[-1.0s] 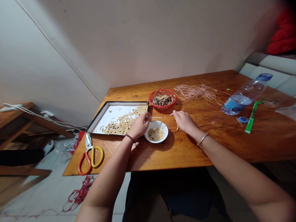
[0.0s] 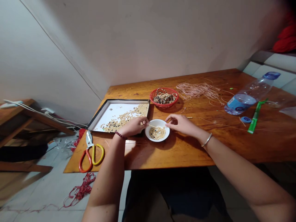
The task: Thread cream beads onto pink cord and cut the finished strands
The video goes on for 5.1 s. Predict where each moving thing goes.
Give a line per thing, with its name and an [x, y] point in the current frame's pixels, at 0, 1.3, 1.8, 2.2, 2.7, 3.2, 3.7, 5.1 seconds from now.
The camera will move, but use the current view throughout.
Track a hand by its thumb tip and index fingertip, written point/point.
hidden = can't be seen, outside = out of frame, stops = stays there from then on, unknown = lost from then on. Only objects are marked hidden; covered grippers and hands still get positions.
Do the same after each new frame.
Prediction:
pink cord with cream beads: [160, 126] [165, 118] [163, 123] [164, 119] [163, 121] [164, 121] [164, 120] [185, 118]
left hand: [148, 125]/[148, 127] [159, 120]/[158, 121] [165, 125]/[163, 122] [159, 120]/[159, 120] [160, 125]/[159, 122] [159, 125]/[159, 122] [158, 122]/[157, 123] [153, 120]/[153, 120]
right hand: [166, 125]/[166, 123] [170, 114]/[169, 116] [163, 122]/[163, 124] [167, 118]/[165, 118] [165, 122]/[164, 122] [166, 122]/[164, 122] stops

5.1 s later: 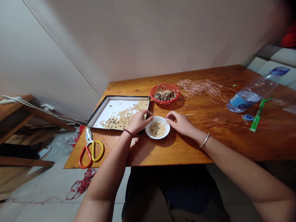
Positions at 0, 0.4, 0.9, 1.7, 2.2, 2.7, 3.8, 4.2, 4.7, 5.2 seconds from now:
pink cord with cream beads: [186, 115] [186, 116] [186, 115] [187, 115] [187, 115] [188, 115] [188, 115] [188, 115] [189, 114] [192, 114]
left hand: [153, 118]/[153, 117] [153, 118]/[153, 115] [153, 113]/[154, 113] [163, 124]/[162, 122] [162, 119]/[162, 118] [161, 119]/[160, 119] [162, 120]/[159, 120] [162, 119]/[161, 119] [158, 116]/[158, 117] [160, 117]/[160, 118]
right hand: [167, 119]/[166, 119] [166, 119]/[166, 119] [166, 119]/[170, 126] [166, 115]/[170, 122] [168, 113]/[171, 121] [164, 117]/[163, 120] [165, 118]/[165, 122] [167, 114]/[164, 121] [168, 114]/[169, 121] [173, 109]/[168, 116]

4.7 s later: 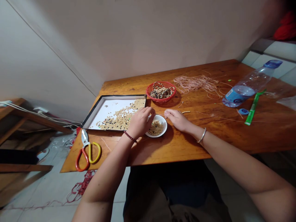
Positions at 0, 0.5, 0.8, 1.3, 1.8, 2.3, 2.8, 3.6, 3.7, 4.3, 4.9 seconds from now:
pink cord with cream beads: [185, 112] [188, 111] [184, 112] [185, 112] [187, 112] [158, 110] [158, 108] [167, 126] [163, 136] [197, 132] [191, 133]
left hand: [154, 115]/[154, 115] [156, 115]/[156, 117] [160, 117]/[159, 118] [155, 114]/[155, 115] [150, 110]/[150, 112] [148, 109]/[148, 110] [144, 108]/[144, 110] [140, 144]/[140, 146] [143, 152]/[143, 153] [141, 153]/[141, 154] [140, 156]/[139, 157]
right hand: [164, 112]/[166, 119] [169, 107]/[165, 114] [166, 111]/[159, 118] [165, 111]/[167, 119] [168, 109]/[171, 116] [171, 101]/[166, 116] [171, 103]/[168, 109] [172, 123]/[168, 122] [174, 129]/[169, 128] [172, 142]/[170, 141] [162, 173]/[166, 153]

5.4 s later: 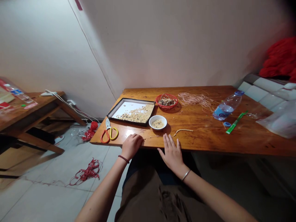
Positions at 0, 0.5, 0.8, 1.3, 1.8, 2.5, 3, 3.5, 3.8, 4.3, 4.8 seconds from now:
pink cord with cream beads: [182, 130] [183, 130] [183, 132] [185, 138] stops
left hand: [142, 139]/[142, 140] [139, 138]/[140, 139] [137, 137]/[138, 139] [134, 137]/[134, 139] [132, 137]/[132, 138] [132, 137]/[130, 139] [152, 150]/[153, 143] [133, 145]/[132, 141] [134, 144]/[134, 143] [132, 142]/[132, 144] [127, 141]/[128, 143]
right hand: [158, 148]/[164, 135] [157, 147]/[163, 134] [157, 147]/[163, 134] [157, 147]/[163, 134] [157, 147]/[163, 134] [157, 147]/[163, 134] [158, 147]/[163, 134] [158, 147]/[163, 134] [150, 152]/[157, 136] [139, 149]/[144, 136] [144, 149]/[145, 137]

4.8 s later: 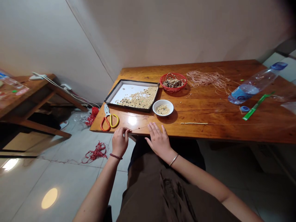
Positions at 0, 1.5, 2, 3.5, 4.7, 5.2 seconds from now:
left hand: [128, 130]/[129, 132] [125, 129]/[125, 130] [122, 129]/[122, 130] [125, 128]/[124, 129] [131, 123]/[131, 122] [130, 124]/[130, 124]
right hand: [146, 138]/[148, 125] [153, 136]/[153, 125] [154, 136]/[153, 125] [136, 139]/[135, 125] unknown

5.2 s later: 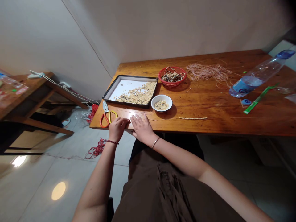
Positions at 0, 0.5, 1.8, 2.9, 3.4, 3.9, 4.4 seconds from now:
left hand: [128, 120]/[128, 121] [124, 121]/[124, 121] [123, 116]/[123, 116] [125, 120]/[125, 121] [133, 98]/[132, 98] [137, 109]/[137, 106] [156, 132]/[159, 127]
right hand: [133, 132]/[131, 118] [133, 132]/[131, 118] [138, 132]/[136, 118] [138, 132]/[136, 119] [137, 131]/[135, 119] [140, 135]/[135, 120] [165, 134]/[161, 124]

